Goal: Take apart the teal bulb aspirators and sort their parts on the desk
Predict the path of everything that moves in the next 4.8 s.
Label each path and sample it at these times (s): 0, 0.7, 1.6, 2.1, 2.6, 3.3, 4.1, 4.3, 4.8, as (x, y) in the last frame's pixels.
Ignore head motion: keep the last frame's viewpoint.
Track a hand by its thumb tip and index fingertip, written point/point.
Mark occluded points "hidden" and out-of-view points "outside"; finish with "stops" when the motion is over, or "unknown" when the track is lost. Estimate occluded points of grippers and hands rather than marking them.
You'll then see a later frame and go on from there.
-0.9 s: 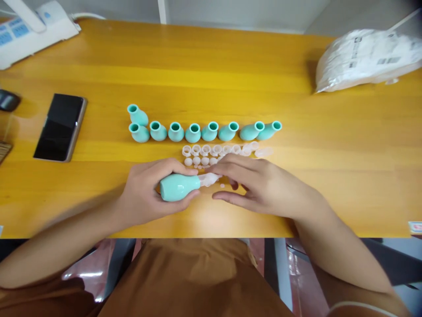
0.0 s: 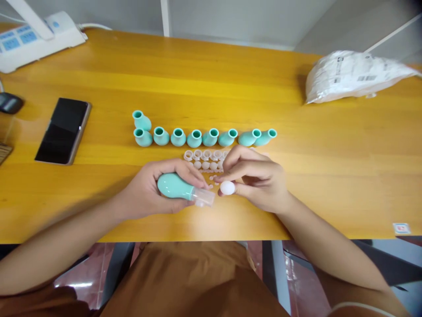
teal rubber bulb: (174, 187) (187, 202) (185, 201) (187, 203) (189, 206) (187, 201) (191, 207) (192, 205) (193, 200)
clear plastic connector tube: (204, 197) (213, 208) (213, 204) (214, 209) (217, 212) (215, 206) (215, 214) (216, 214) (215, 207)
white nozzle tip: (228, 188) (208, 187) (208, 185) (210, 188) (210, 192) (210, 187) (212, 197) (250, 163) (311, 136)
left hand: (198, 205)/(200, 194) (206, 211)/(215, 202) (203, 211)/(213, 199) (205, 210)/(216, 201) (208, 214)/(217, 204) (203, 209)/(213, 198) (203, 216)/(214, 207) (203, 218)/(216, 207) (203, 210)/(212, 202)
right hand: (218, 191)/(215, 186) (210, 192)/(216, 192) (217, 194)/(214, 189) (216, 195)/(216, 192) (223, 197)/(218, 195) (239, 181)/(246, 193) (218, 193)/(210, 193) (247, 169)/(243, 166) (304, 145)/(304, 135)

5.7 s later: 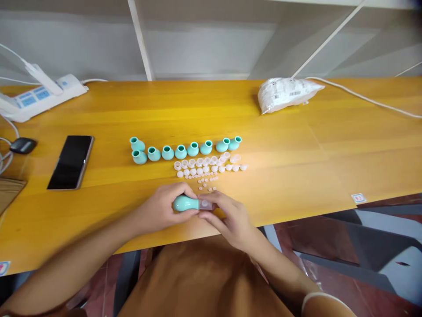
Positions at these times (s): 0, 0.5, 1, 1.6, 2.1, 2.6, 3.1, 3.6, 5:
teal rubber bulb: (185, 203) (188, 208) (190, 214) (184, 202) (174, 193) (178, 193) (158, 163) (140, 152) (138, 144)
clear plastic connector tube: (206, 205) (208, 211) (231, 198) (234, 159) (235, 159) (246, 157) stops
smartphone: (71, 162) (71, 162) (71, 162) (71, 162) (71, 162) (71, 162) (71, 162) (71, 162) (79, 159)
left hand: (198, 212)/(193, 202) (200, 220)/(194, 208) (201, 231)/(202, 217) (194, 213)/(196, 202) (177, 194)/(179, 187) (180, 191)/(182, 184) (155, 167)/(152, 152) (152, 137)/(150, 134) (99, 161)/(75, 154)
right hand: (200, 219)/(198, 201) (206, 217)/(201, 209) (241, 188)/(227, 192) (246, 161)/(239, 158) (250, 163)/(240, 161) (256, 159)/(243, 148) (253, 157)/(243, 153) (250, 158)/(242, 157) (253, 158)/(247, 152)

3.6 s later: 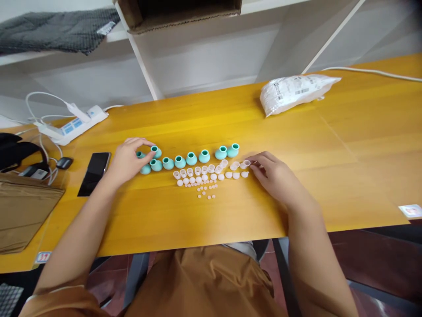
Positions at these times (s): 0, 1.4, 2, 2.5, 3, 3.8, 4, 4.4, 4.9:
smartphone: (94, 173) (101, 172) (183, 216) (202, 221) (205, 210) (203, 204) stops
left hand: (154, 151)/(154, 148) (116, 173)/(99, 168) (184, 216)/(173, 198) (178, 220)/(183, 193) (195, 224)/(207, 196) (199, 228)/(206, 201) (198, 225)/(203, 197) (198, 221)/(204, 196) (198, 220)/(205, 194)
right hand: (252, 165)/(245, 164) (255, 164)/(250, 158) (184, 251)/(190, 201) (199, 234)/(199, 211) (200, 228)/(201, 202) (201, 230)/(199, 200) (199, 236)/(200, 197) (200, 229)/(199, 197) (203, 229)/(199, 199)

